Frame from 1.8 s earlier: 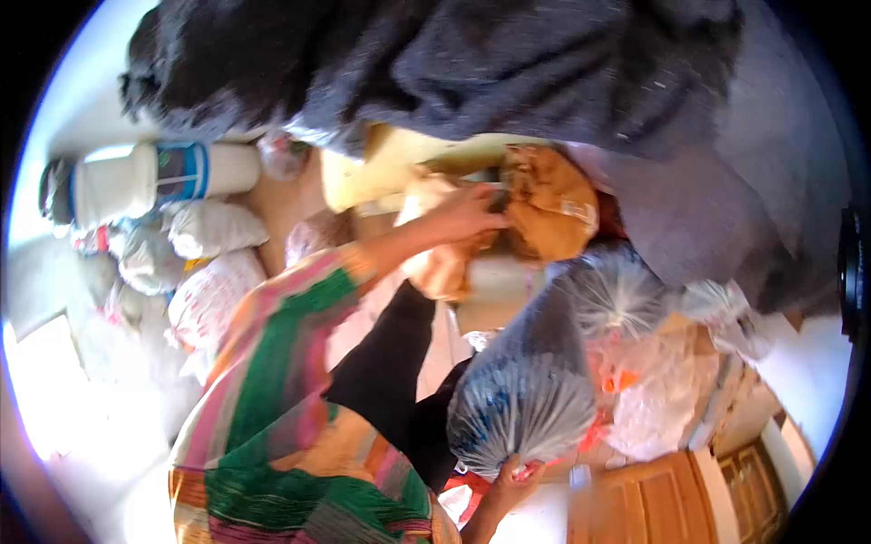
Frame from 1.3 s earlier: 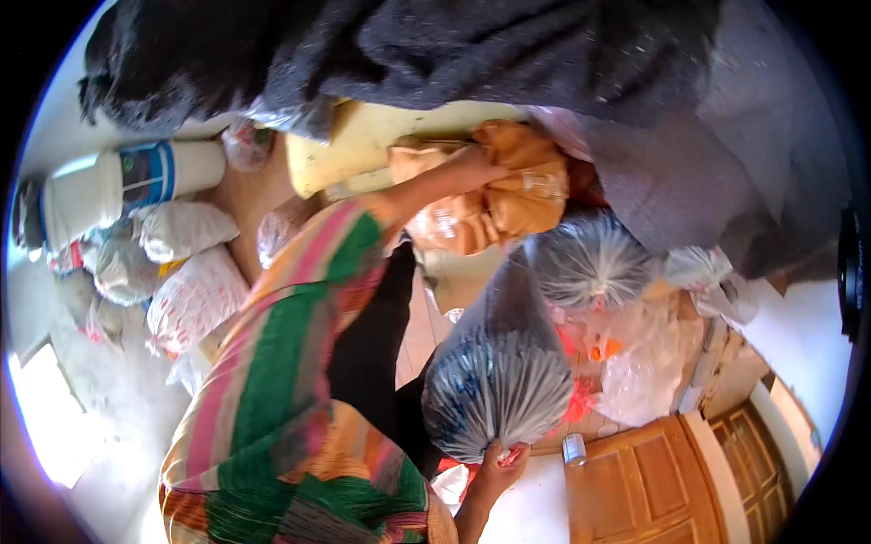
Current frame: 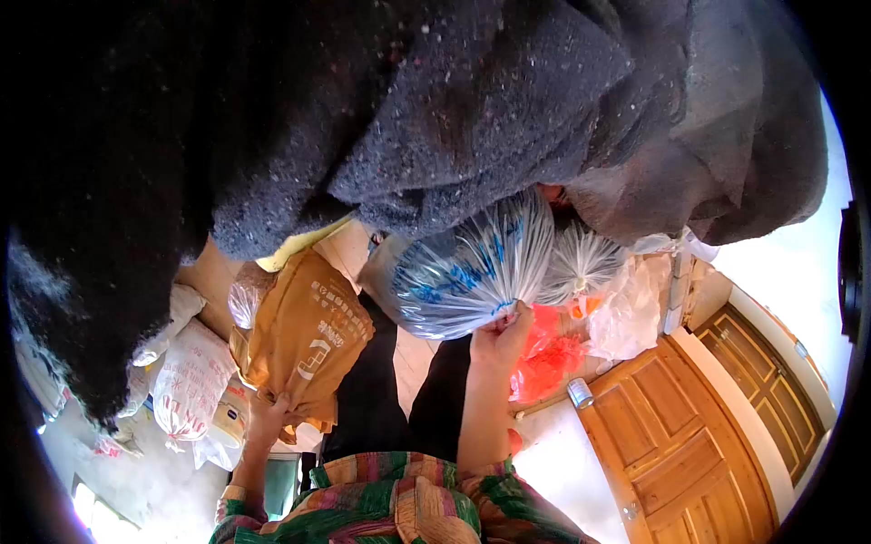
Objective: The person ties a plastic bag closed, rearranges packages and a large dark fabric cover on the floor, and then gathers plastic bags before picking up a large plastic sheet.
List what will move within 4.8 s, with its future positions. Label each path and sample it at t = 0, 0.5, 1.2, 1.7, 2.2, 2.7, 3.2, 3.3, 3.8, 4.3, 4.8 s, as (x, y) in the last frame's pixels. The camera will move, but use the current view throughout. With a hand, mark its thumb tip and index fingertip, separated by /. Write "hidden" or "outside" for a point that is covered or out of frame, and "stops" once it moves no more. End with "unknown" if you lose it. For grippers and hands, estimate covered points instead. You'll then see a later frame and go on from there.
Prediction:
dark filled plastic bag with blue print: (465, 265) (441, 244) (455, 249) stops
orange cloth bag with white print: (305, 333) (303, 330) (290, 389) (265, 449) (221, 432) (179, 408) (192, 399) (199, 398) (206, 403) (170, 373) (171, 349)
large black fabric cover: (327, 122) (327, 122) (327, 122) (327, 122) (327, 122) (327, 122) outside outside outside (228, 35) (228, 35)
left hand: (286, 388)/(286, 385) (286, 377)/(286, 372) (280, 425)/(278, 414) (276, 475)/(275, 463) (237, 456)/(243, 451) (193, 432)/(205, 433) (210, 429)/(223, 430) (215, 426)/(228, 426) (223, 429)/(230, 427) (183, 406)/(193, 401) (165, 378)/(175, 369)
right hand: (523, 300)/(521, 311) (482, 246)/(481, 253) (483, 415)/(483, 398) (503, 441)/(501, 426) (332, 472)/(329, 456) (169, 313)/(172, 292) unknown

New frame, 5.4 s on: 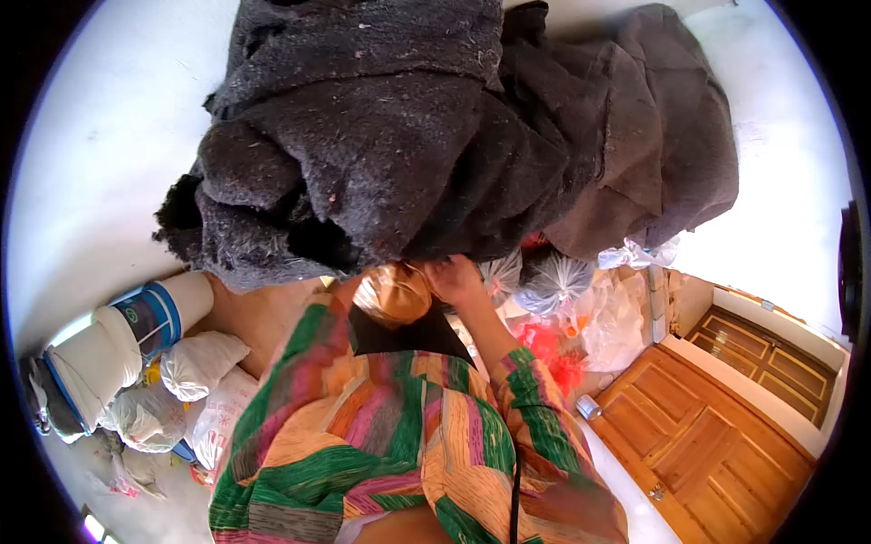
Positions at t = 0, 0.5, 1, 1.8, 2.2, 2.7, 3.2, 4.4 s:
dark filled plastic bag with blue print: (499, 275) (499, 275) (499, 275) (499, 275) (490, 274) (488, 275) (491, 281) (504, 385)
orange cloth bag with white print: (395, 290) (402, 290) (407, 286) (418, 285) (426, 284) (422, 286) (412, 285) (532, 280)
left hand: (400, 233)/(391, 233) (368, 253)/(358, 251) (386, 275)/(373, 260) (419, 265)/(407, 250) (409, 251)/(399, 240) (395, 251)/(388, 243) (372, 256)/(368, 253) (512, 268)/(507, 263)
right hand: (451, 241)/(437, 237) (454, 282)/(465, 283) (454, 264)/(451, 268) (430, 289)/(430, 291) (478, 272)/(493, 288) (483, 274)/(494, 286) (490, 287)/(490, 292) (503, 417)/(509, 426)

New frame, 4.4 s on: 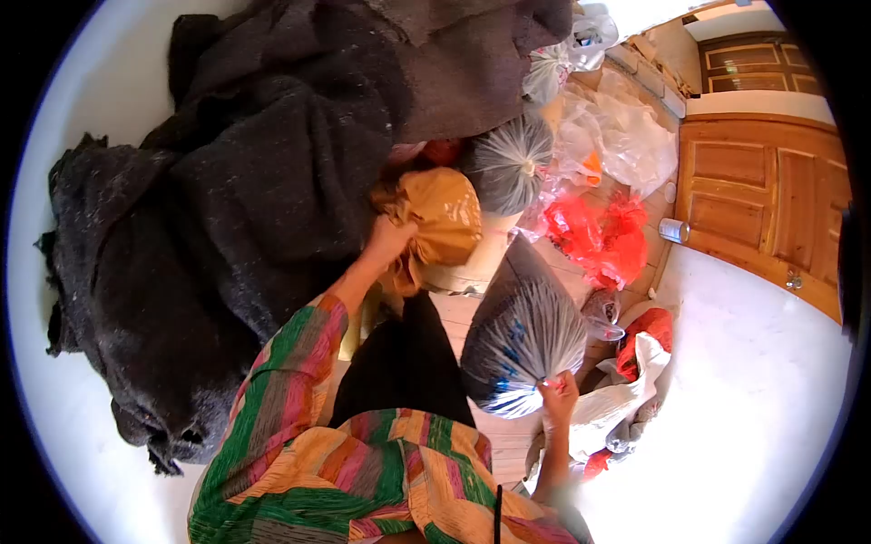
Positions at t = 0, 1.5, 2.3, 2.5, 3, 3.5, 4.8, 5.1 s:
dark filled plastic bag with blue print: (524, 337) (438, 280) (367, 243) (363, 241) (358, 268) (320, 355) stops
orange cloth bag with white print: (433, 220) (460, 228) stops
large black fabric cover: (218, 238) (218, 238) (218, 238) (218, 238) (218, 238) (195, 235) (253, 267) (228, 274)
left hand: (414, 221)/(411, 217) (313, 239)/(323, 233) (314, 281)/(316, 264) (295, 370)/(292, 350) (189, 481)/(150, 478) (141, 391)/(125, 377) (150, 450)/(148, 442) (171, 386)/(141, 393)
right hand: (540, 380)/(556, 384) (477, 299)/(495, 305) (353, 205)/(371, 203) (355, 194)/(376, 189) (351, 210)/(365, 207) (257, 180)/(308, 135) (308, 174)/(310, 103) (190, 279)/(155, 236)

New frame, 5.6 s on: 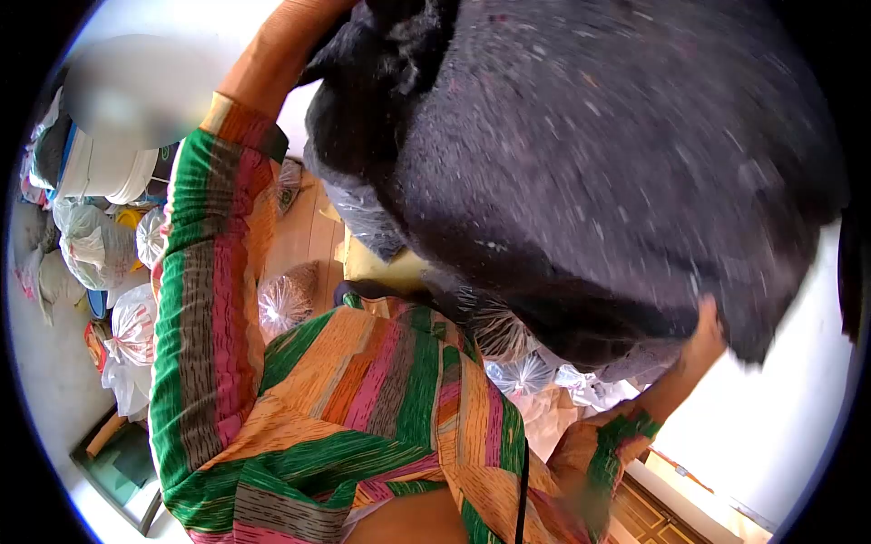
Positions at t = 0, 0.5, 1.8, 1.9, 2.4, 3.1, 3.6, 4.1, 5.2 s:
large black fabric cover: (572, 163) (441, 232) (460, 253) (460, 261) (466, 257) (463, 260) (482, 262) (433, 301) (433, 301)
left hand: outside (323, 197)/(328, 190) (440, 135)/(444, 106) (454, 150)/(452, 119) (455, 113)/(465, 104) (461, 144)/(463, 129) (465, 153)/(484, 128) (491, 261)/(524, 241) (423, 507)/(431, 503)
right hand: (683, 297)/(684, 306) (477, 341)/(478, 337) (466, 367)/(470, 358) (465, 377)/(466, 367) (504, 353)/(515, 360) (511, 364)/(508, 365) (507, 363)/(520, 370) (402, 417)/(401, 414) (399, 530)/(400, 526)

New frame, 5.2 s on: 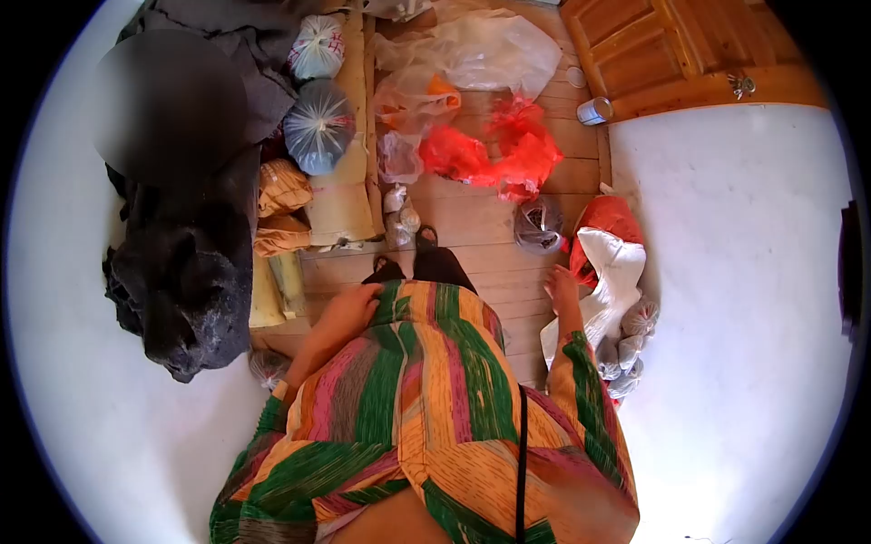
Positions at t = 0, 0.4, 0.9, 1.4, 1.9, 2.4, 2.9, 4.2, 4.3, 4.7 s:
left hand: (376, 302)/(378, 283) (358, 325)/(357, 312) (337, 360)/(336, 349) (347, 362)/(346, 352) (386, 362)/(381, 353) (437, 383)/(430, 377) (425, 403)/(423, 399) (371, 287)/(370, 288) (371, 287)/(370, 288) (343, 297)/(341, 298)
right hand: (554, 266)/(553, 261) (489, 308)/(488, 302) (468, 307)/(466, 301) (440, 288)/(443, 281) (445, 267)/(444, 259) (464, 272)/(461, 264) (438, 299)/(438, 287) (407, 315)/(403, 314) (404, 319)/(401, 319) (398, 321)/(394, 322)

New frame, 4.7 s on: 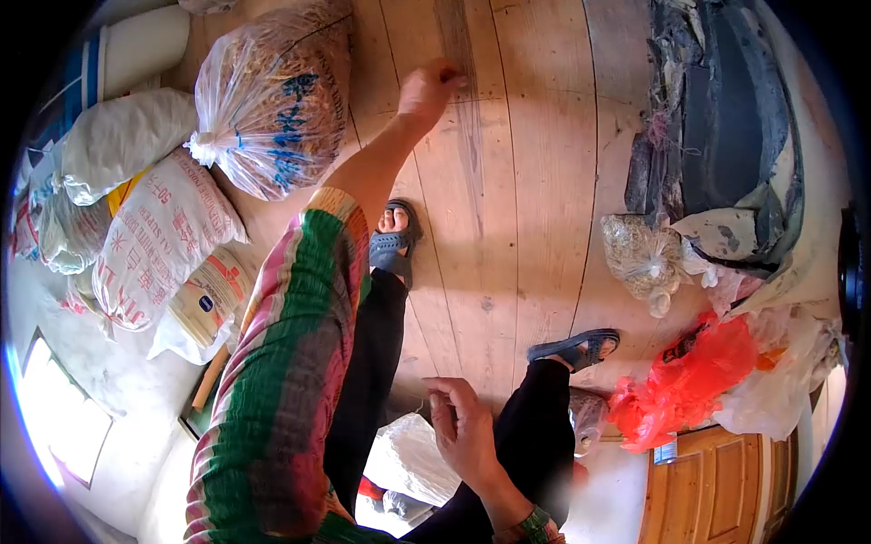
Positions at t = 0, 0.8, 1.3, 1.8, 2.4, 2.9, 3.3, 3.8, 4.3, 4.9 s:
left hand: (464, 77)/(459, 67) outside outside (519, 170)/(519, 171) (562, 299)/(547, 308) (577, 369)/(568, 369) (549, 496)/(528, 496) (739, 529)/(747, 515) outside (742, 534)/(741, 524)
right hand: (435, 396)/(430, 382) (560, 406)/(552, 395) (547, 389)/(537, 382) (497, 447)/(485, 433) (522, 488)/(508, 485) (543, 504)/(541, 501) (593, 539)/(592, 532) outside/(577, 543) outside outside

